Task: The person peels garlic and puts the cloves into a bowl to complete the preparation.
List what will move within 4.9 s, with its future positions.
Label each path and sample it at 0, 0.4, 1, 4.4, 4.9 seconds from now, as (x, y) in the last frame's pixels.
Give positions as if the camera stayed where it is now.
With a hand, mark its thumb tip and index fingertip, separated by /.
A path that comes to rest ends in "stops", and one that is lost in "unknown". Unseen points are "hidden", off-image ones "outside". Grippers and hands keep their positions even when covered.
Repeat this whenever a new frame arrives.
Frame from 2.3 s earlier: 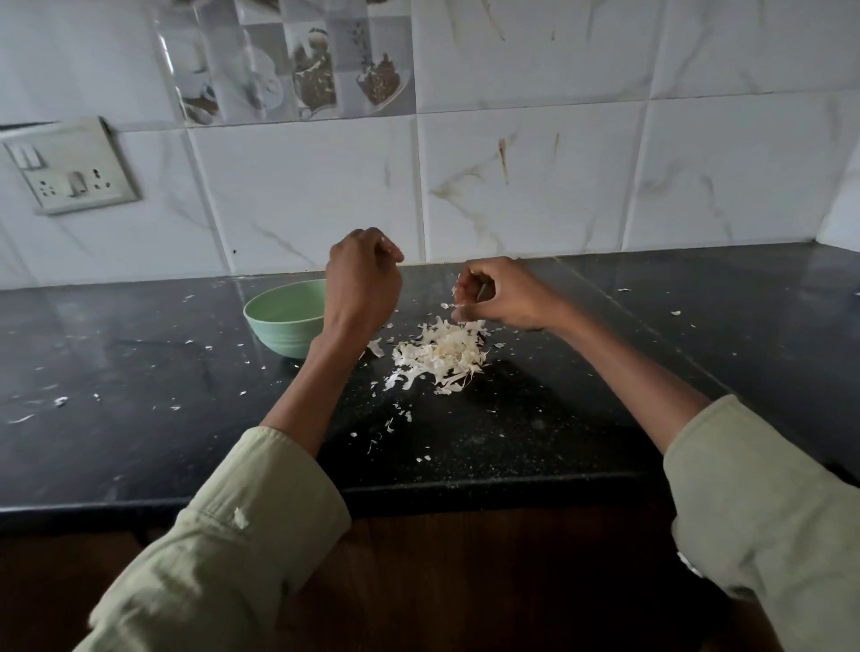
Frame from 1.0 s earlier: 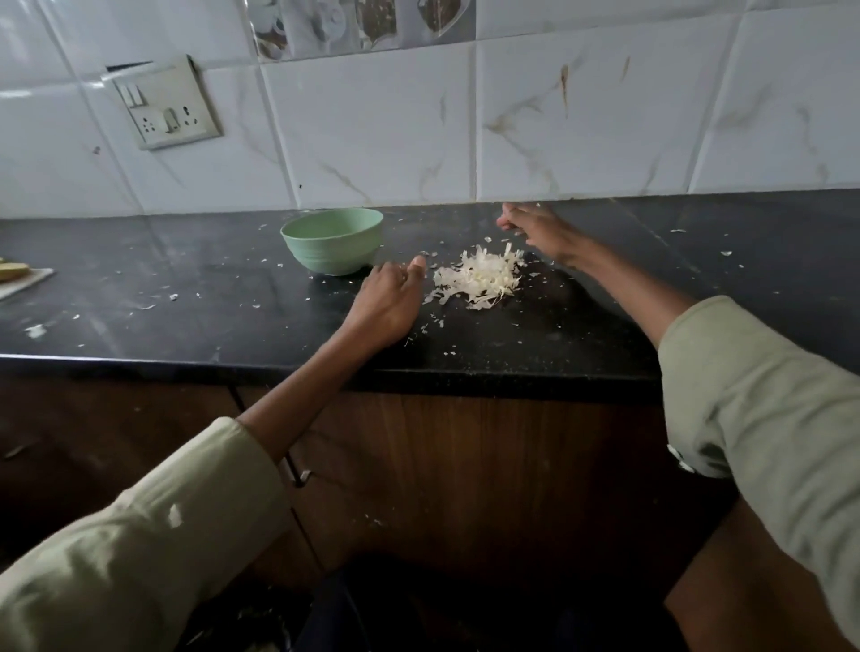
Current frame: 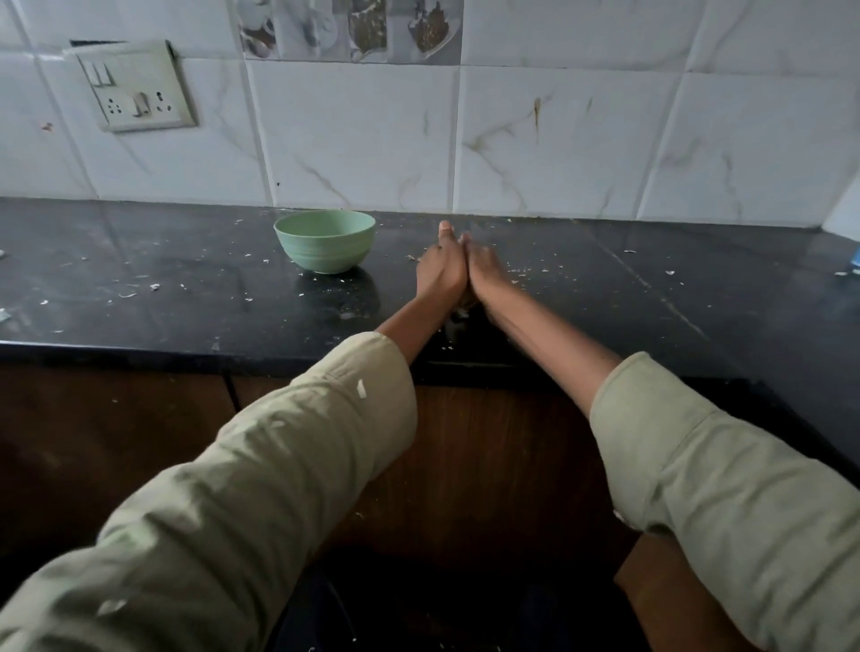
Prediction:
pile of garlic peels: (465, 258) (465, 248) (434, 227) hidden hidden
left hand: (442, 226)/(461, 256) (438, 231)/(467, 248) (424, 220)/(439, 221) unknown

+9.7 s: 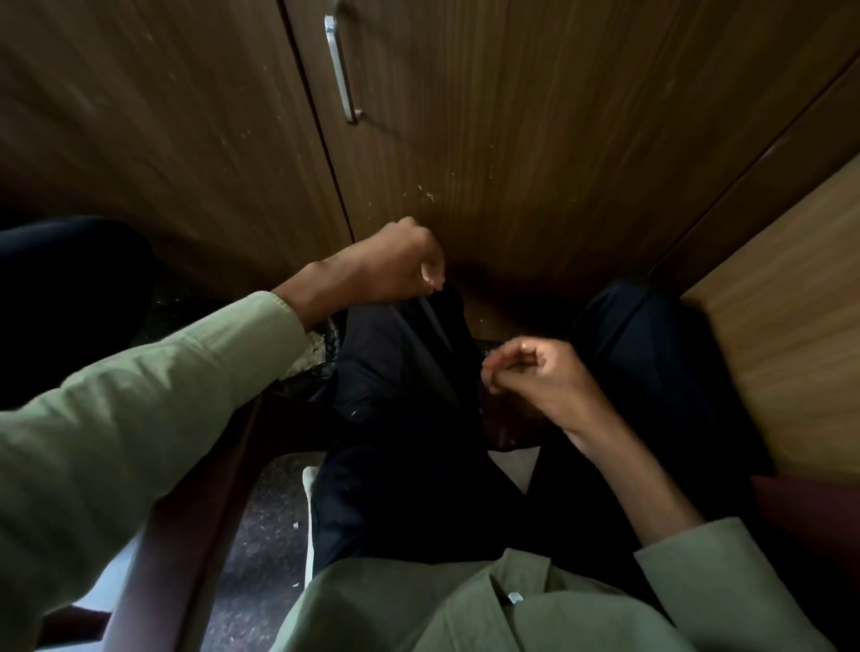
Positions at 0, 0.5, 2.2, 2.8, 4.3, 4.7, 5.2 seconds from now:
left hand: (430, 282)/(437, 284) (274, 262)/(275, 263) unknown
right hand: (488, 380)/(489, 369) (310, 271)/(306, 265) unknown

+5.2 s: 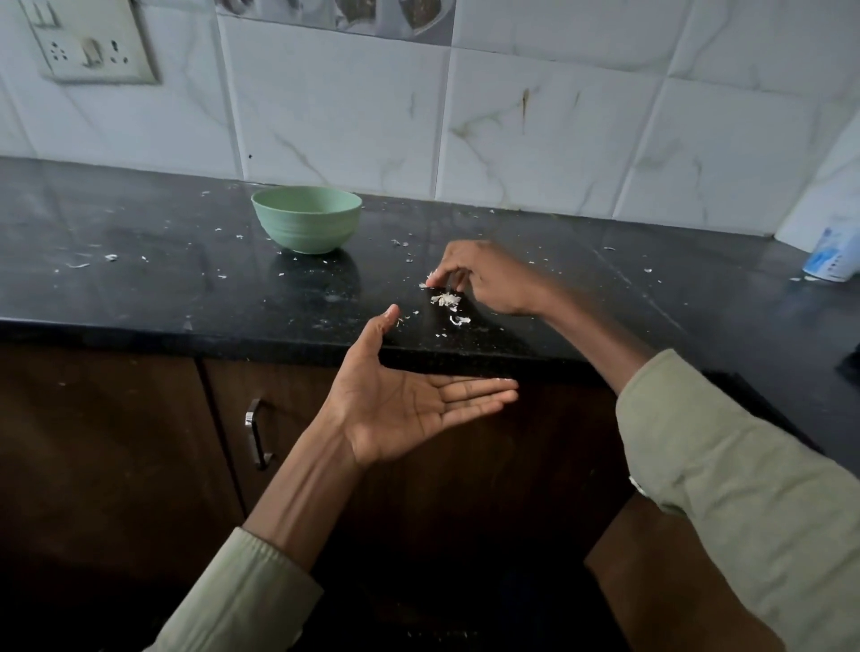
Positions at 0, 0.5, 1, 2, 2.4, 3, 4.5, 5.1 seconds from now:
small bunch of garlic peel scraps: (446, 300) (387, 405) (407, 403) (365, 409) (366, 410) (368, 413) (373, 418) (291, 446)
left hand: (417, 301)/(493, 375) (412, 302)/(477, 357) (408, 295)/(491, 381) (413, 307)/(482, 368) unknown
right hand: (482, 274)/(434, 288) (458, 349)/(410, 366) (543, 253)/(520, 251) (471, 312)/(425, 329) (488, 255)/(461, 257) (443, 346)/(401, 338) (454, 325)/(404, 322) (415, 370)/(375, 374)

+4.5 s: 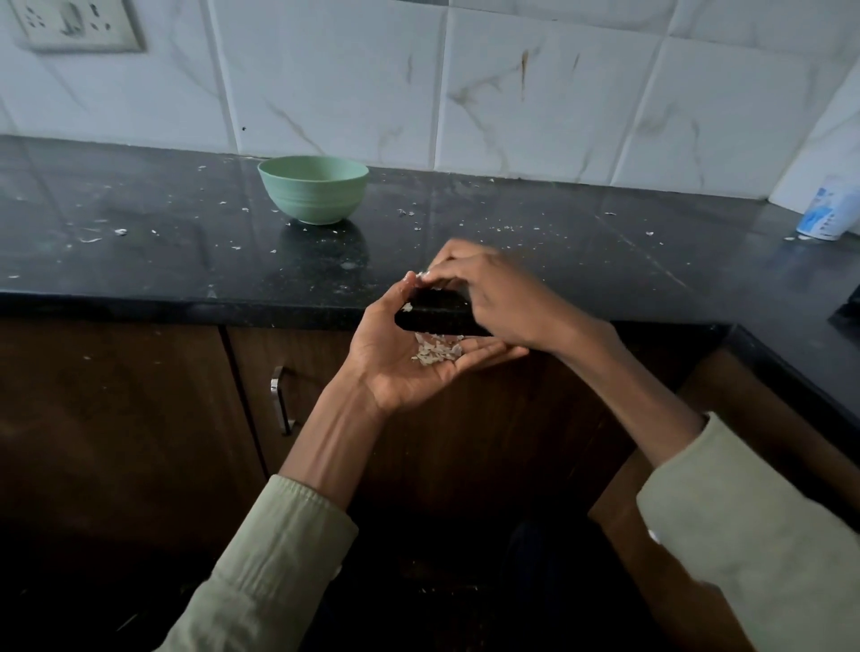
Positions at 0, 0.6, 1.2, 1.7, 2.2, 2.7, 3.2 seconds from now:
small bunch of garlic peel scraps: (437, 350) (388, 359) (114, 623) hidden hidden hidden hidden
left hand: (435, 269)/(495, 304) (396, 297)/(442, 325) (114, 602)/(141, 584) (124, 648)/(188, 637) (167, 607)/(168, 605) outside outside
right hand: (470, 288)/(421, 286) (438, 329)/(400, 334) (170, 585)/(123, 602) outside outside/(159, 631) outside outside

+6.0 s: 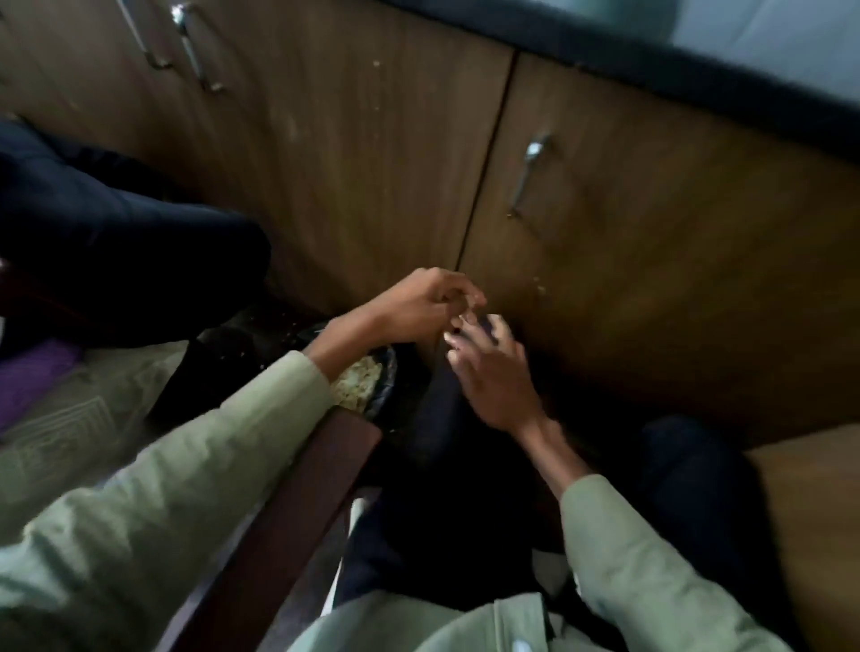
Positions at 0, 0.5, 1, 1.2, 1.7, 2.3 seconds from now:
left hand: (455, 304)/(474, 303) (761, 156)/(796, 107) outside outside outside outside
right hand: (454, 345)/(454, 330) (770, 153)/(765, 120) outside outside outside outside

